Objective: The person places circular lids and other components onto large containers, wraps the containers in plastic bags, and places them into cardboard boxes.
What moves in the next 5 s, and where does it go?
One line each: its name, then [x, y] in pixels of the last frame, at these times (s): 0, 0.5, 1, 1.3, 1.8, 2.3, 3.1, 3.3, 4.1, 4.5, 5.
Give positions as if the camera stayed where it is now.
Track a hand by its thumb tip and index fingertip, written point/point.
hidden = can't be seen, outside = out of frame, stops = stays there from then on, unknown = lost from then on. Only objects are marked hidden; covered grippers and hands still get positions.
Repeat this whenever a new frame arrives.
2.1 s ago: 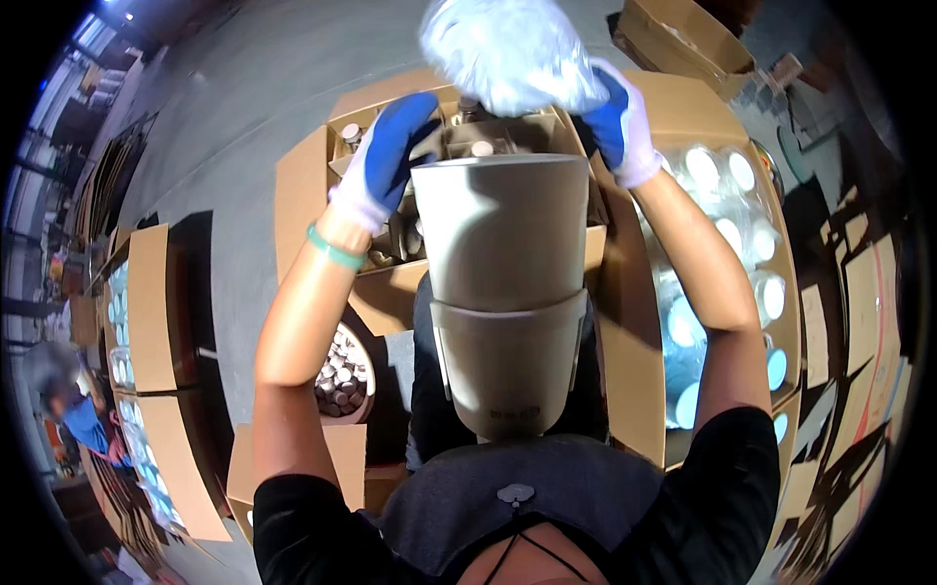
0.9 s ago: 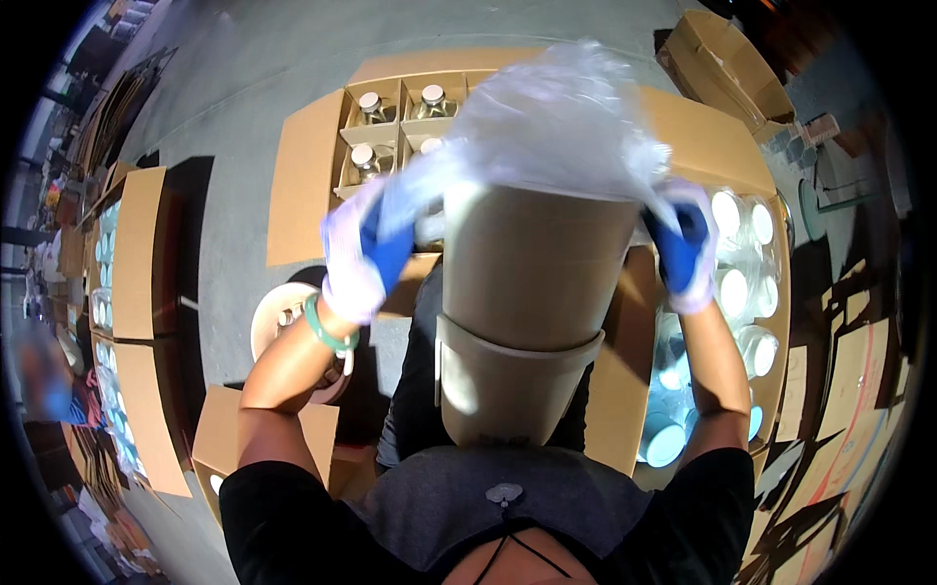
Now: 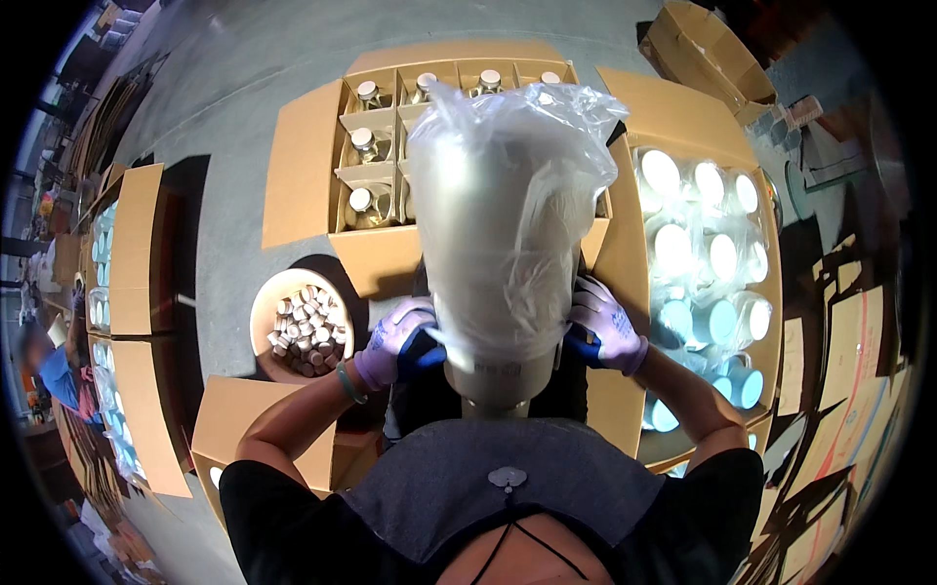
white thermos jug: [501, 263] [465, 290] [482, 252] [530, 220] [596, 230] [777, 473] [725, 482] [717, 471] [727, 488] stops
clear plastic bag: [507, 219] [482, 225] [503, 286] [533, 250] [551, 219] [773, 478] [718, 484] [713, 473] [724, 492] stops
light blue thermos jug: hidden hidden hidden hidden [751, 451] [751, 451] [751, 451] [751, 451] [751, 451] [758, 444] [823, 491]
clear plastic bag: hidden hidden hidden hidden hidden hidden [722, 438] [722, 438] [722, 438] [735, 436] [800, 485]
left hand: [442, 352]/[438, 321] [398, 359]/[399, 326] [552, 224]/[609, 118] [616, 90]/[611, 33] [670, 122]/[682, 62] [753, 191]/[767, 148] [508, 153]/[511, 126] [494, 164]/[500, 134] [490, 190]/[497, 166] [416, 191]/[419, 171] [649, 264]/[659, 248]
right hand: [569, 338]/[564, 321] [527, 313]/[520, 283] [573, 216]/[555, 184] [654, 251]/[639, 237] [575, 253]/[588, 229] [779, 529]/[791, 519] [704, 507]/[706, 513] [720, 501]/[719, 505] [699, 454]/[692, 454] [710, 458]/[714, 463] [793, 515]/[801, 513]

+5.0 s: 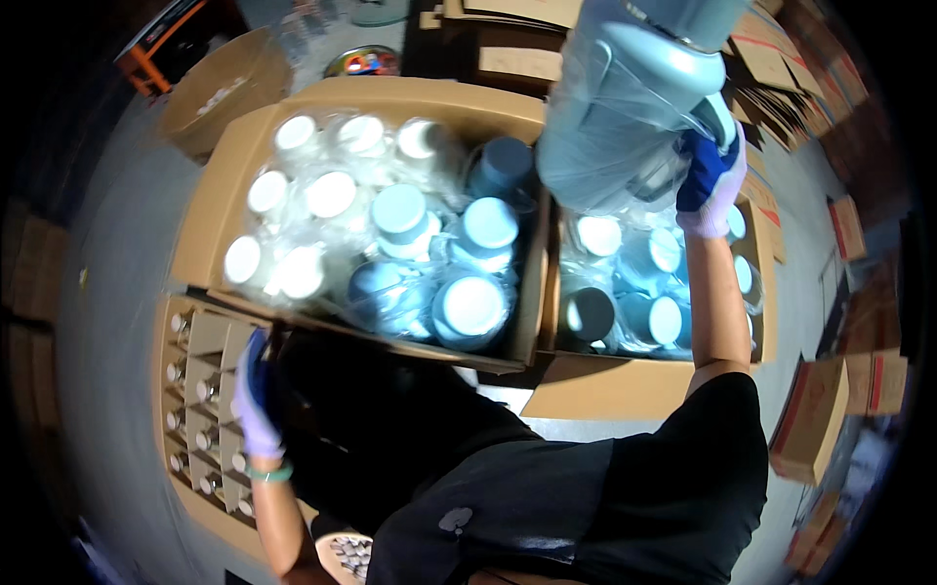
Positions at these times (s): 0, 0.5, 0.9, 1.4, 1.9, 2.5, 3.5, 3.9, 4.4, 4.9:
light blue thermos jug: [637, 95] [168, 454] [221, 456] [277, 475] [280, 459] [277, 463] [293, 448] [298, 441] [318, 422] [318, 422]
clear plastic bag: [618, 139] [251, 496] [316, 473] [188, 438] [203, 498] [406, 419] stops
light blue round lid with black center: hidden hidden hidden hidden hidden [158, 472] [164, 459] [168, 455] [213, 456] [214, 482]
silver glass thermos liner: hidden hidden hidden [175, 339] [175, 339] [175, 339] [175, 339] [175, 339] [184, 324] [143, 355]
left hand: [251, 373]/[251, 341] [232, 485]/[143, 484] [288, 497]/[273, 484] [162, 456]/[168, 433] [151, 519]/[136, 494] [157, 490]/[151, 465] [155, 501]/[134, 474] [163, 488]/[132, 466] [189, 456]/[188, 454] [151, 409]/[159, 388]
right hand: [692, 129]/[696, 109] [279, 451]/[243, 430] [149, 487]/[102, 424] [385, 488]/[360, 504] [246, 426]/[246, 432] [151, 424]/[140, 416] [162, 386]/[164, 398] [167, 405]/[165, 416] [179, 321]/[173, 292] [151, 343]/[118, 321]

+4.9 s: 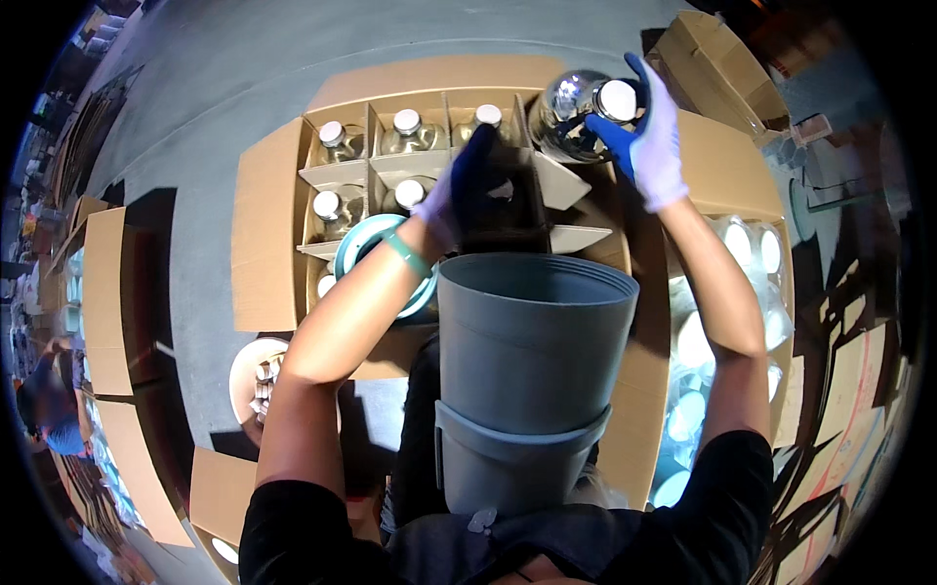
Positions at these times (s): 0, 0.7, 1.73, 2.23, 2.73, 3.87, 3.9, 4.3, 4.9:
light blue round lid with black center: [384, 266] [384, 266] [366, 240] [285, 459] [327, 410] [579, 275] [578, 274] [578, 280] [599, 285]
silver glass thermos liner: [580, 114] [607, 248] hidden hidden hidden hidden hidden hidden hidden
left hand: [479, 127]/[516, 139] [460, 189]/[536, 180] [353, 292]/[347, 197] outside/[180, 502] [317, 573]/[120, 542] [504, 261]/[555, 253] [500, 262]/[548, 253] [499, 289]/[543, 277] [546, 346]/[557, 300]
right hand: [592, 123]/[624, 62] [695, 235]/[678, 107] [473, 374]/[330, 316] unknown

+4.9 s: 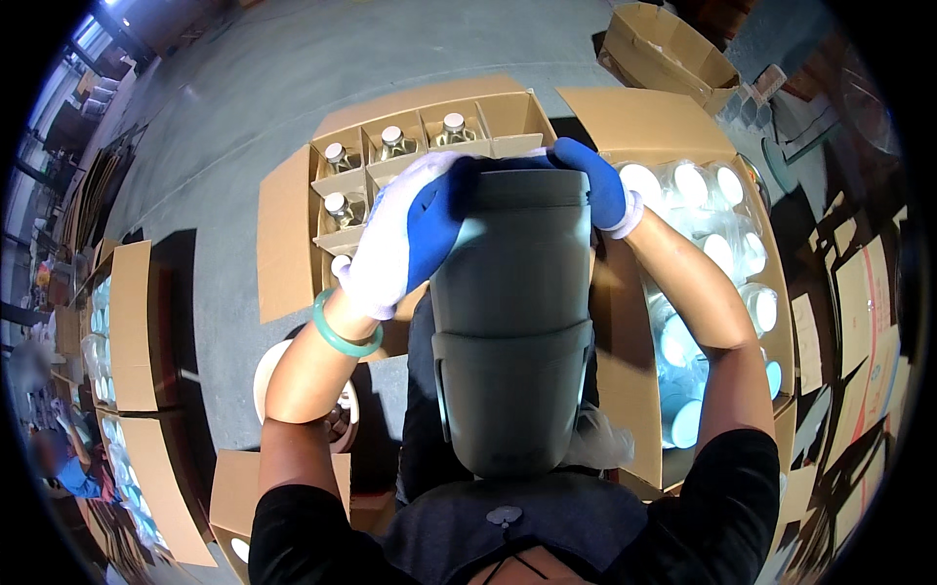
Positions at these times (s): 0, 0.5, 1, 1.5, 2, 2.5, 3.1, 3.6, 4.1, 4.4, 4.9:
light blue thermos jug: [512, 329] [498, 333] [495, 332] [494, 336] [486, 338] [502, 332] [508, 340] [515, 428] [551, 381] [489, 371] [475, 344]
clear plastic bag: [600, 440] [600, 440] [600, 440] [600, 440] [600, 440] [600, 440] [600, 440] [600, 440] [600, 440] [600, 440] [607, 160]
light blue round lid with black center: [520, 184] [488, 195] [485, 195] [488, 199] [480, 200] [502, 196] [519, 205] [532, 359] [607, 238] [577, 229] [536, 216]
left hand: [463, 191]/[469, 170] [404, 170]/[455, 163] [386, 161]/[454, 162] [403, 162]/[456, 157] [395, 157]/[465, 165] [410, 150]/[476, 165] [431, 175]/[480, 213] [433, 441]/[432, 436] [612, 259]/[583, 249] [384, 188]/[422, 225] [353, 189]/[387, 208]
right hand: [551, 147]/[514, 165] [580, 147]/[519, 144] [581, 163]/[527, 153] [580, 176]/[525, 157] [575, 164]/[505, 157] [561, 178]/[522, 173] [558, 201]/[516, 180] [612, 305]/[520, 295] [577, 246]/[593, 222] [651, 306]/[637, 261] [662, 146]/[658, 137]

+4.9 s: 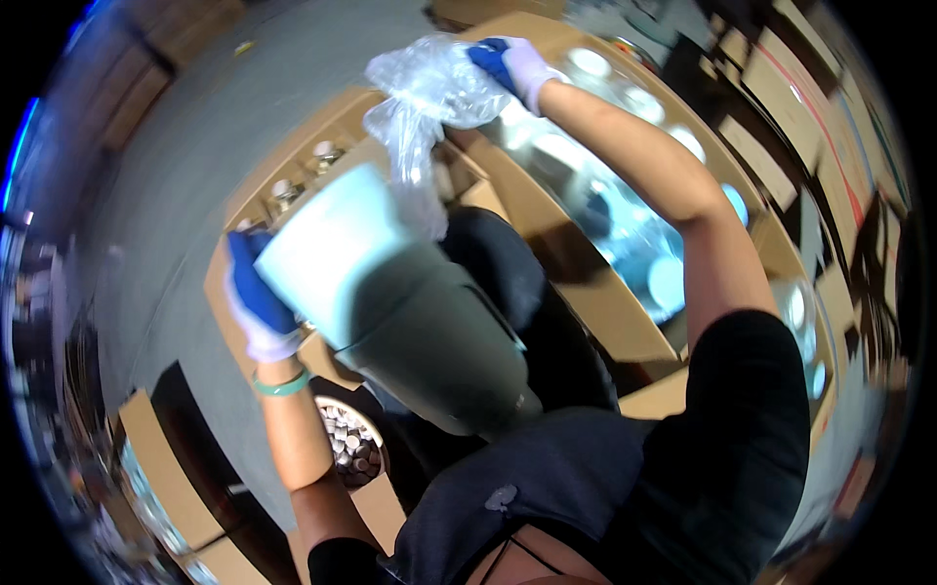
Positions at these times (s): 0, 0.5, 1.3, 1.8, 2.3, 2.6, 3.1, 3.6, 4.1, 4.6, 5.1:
light blue thermos jug: [395, 307] [417, 287] [417, 287] [406, 314] [325, 353] [323, 309] [383, 237] [737, 193] [775, 278] [776, 246] [700, 133]
clear plastic bag: [432, 102] [302, 130] [387, 255] [385, 269] [404, 352] [427, 332] [420, 262] [687, 219] [729, 281] [744, 260] [694, 153]
light blue round lid with black center: [383, 179] [363, 189] hidden hidden hidden hidden hidden hidden hidden hidden hidden
white thermos jug: [676, 149] [676, 149] [676, 149] [676, 149] [676, 149] [676, 149] [676, 149] [677, 152] [679, 156] [726, 103] outside
clear plastic bag: [671, 157] [671, 157] [671, 157] [671, 157] [671, 157] [671, 157] [671, 157] [673, 160] [674, 164] [730, 105] outside
left hand: [236, 237]/[266, 237] [282, 151]/[283, 141] [407, 377]/[390, 364] [442, 420]/[424, 402] [251, 391]/[192, 334] [212, 213]/[197, 167] [365, 129]/[357, 65] [641, 61]/[632, 38] [655, 154]/[652, 141] outside outside
right hand: [473, 62]/[470, 58] [346, 111]/[338, 73] [534, 288]/[514, 279] [523, 345]/[497, 330] [385, 254]/[356, 253] [485, 299]/[477, 300] [439, 291]/[424, 261] [796, 246]/[777, 220] [796, 323]/[802, 316] [815, 303]/[811, 290] [737, 159]/[738, 151]

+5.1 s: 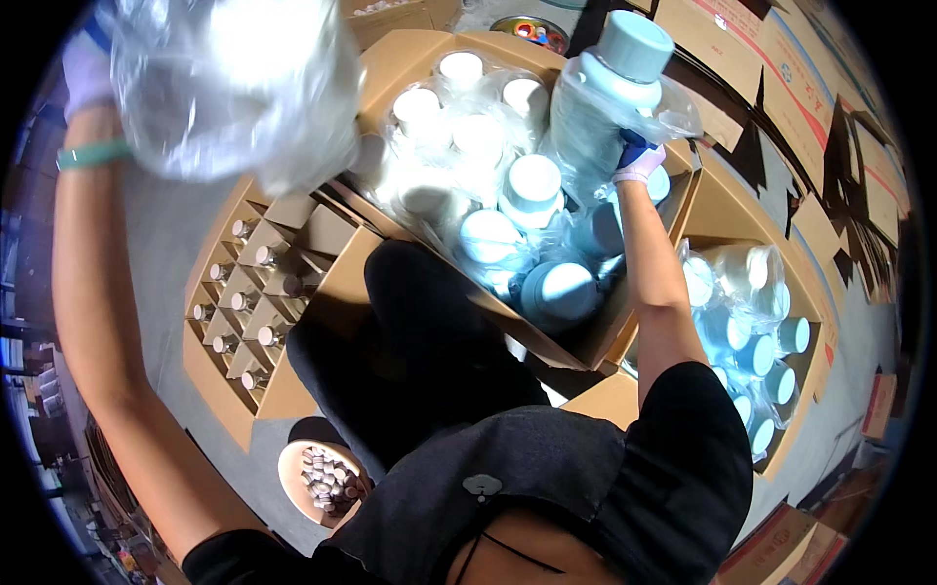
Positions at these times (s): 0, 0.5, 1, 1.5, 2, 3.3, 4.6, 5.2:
light blue thermos jug: [605, 105] [542, 132] [547, 151] stops
clear plastic bag: [603, 129] [540, 150] [565, 168] stops
white thermos jug: [249, 73] [179, 273] [184, 374] [245, 284] [276, 350] [281, 374] [258, 364] [270, 354]
clear plastic bag: [234, 88] [136, 291] [158, 412] [282, 349] [201, 336] [362, 409] stops
left hand: [138, 5]/[141, 5] [47, 215]/[54, 198] [106, 455]/[90, 414] [297, 388]/[264, 364] [225, 335]/[233, 313] [192, 311]/[208, 290] [136, 353]/[125, 330] [156, 310]/[151, 266]
right hand: [653, 124]/[654, 114] [572, 144]/[592, 137] [300, 346]/[287, 278] [259, 237]/[236, 174] [321, 385]/[264, 377] [287, 269]/[272, 263] [362, 66]/[354, 58] [303, 160]/[271, 170]

